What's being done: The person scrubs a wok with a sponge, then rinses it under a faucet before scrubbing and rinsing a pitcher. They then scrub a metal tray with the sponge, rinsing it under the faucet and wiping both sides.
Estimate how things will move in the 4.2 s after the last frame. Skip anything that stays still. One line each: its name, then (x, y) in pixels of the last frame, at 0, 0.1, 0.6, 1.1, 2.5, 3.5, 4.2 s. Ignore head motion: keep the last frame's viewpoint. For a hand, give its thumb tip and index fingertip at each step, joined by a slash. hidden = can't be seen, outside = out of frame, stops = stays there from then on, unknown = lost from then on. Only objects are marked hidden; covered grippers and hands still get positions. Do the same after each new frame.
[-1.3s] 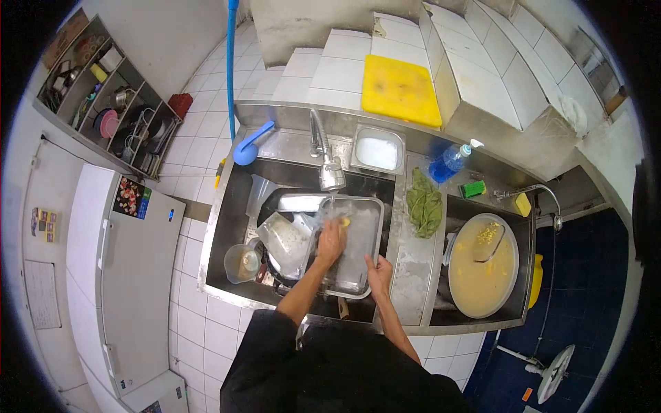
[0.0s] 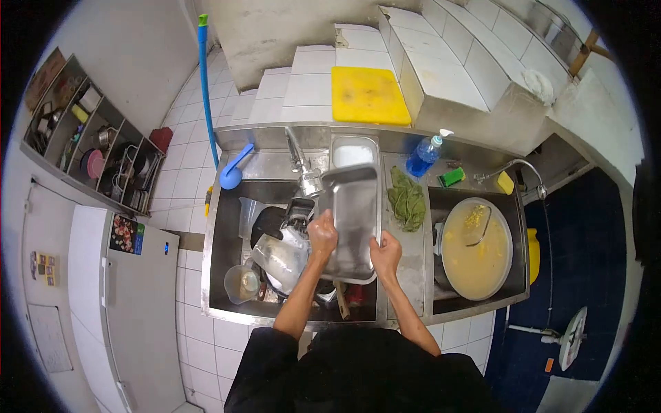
rectangular metal tray: (350, 223) (341, 234) (334, 232) (331, 225) (328, 236) (322, 238) (322, 238)
small yellow sponge: (331, 221) (331, 221) (326, 231) hidden (308, 221) (383, 164) (416, 170)
left hand: (326, 212)/(328, 222) (333, 224)/(332, 222) (330, 232)/(323, 227) (344, 244)/(347, 239) (321, 214)/(317, 218) (377, 155)/(372, 159) (457, 251)/(456, 248)
right hand: (374, 238)/(378, 246) (367, 246)/(370, 253) (359, 248)/(361, 252) (340, 247)/(352, 259) (363, 232)/(356, 247) (431, 263)/(429, 263) (460, 280)/(464, 281)

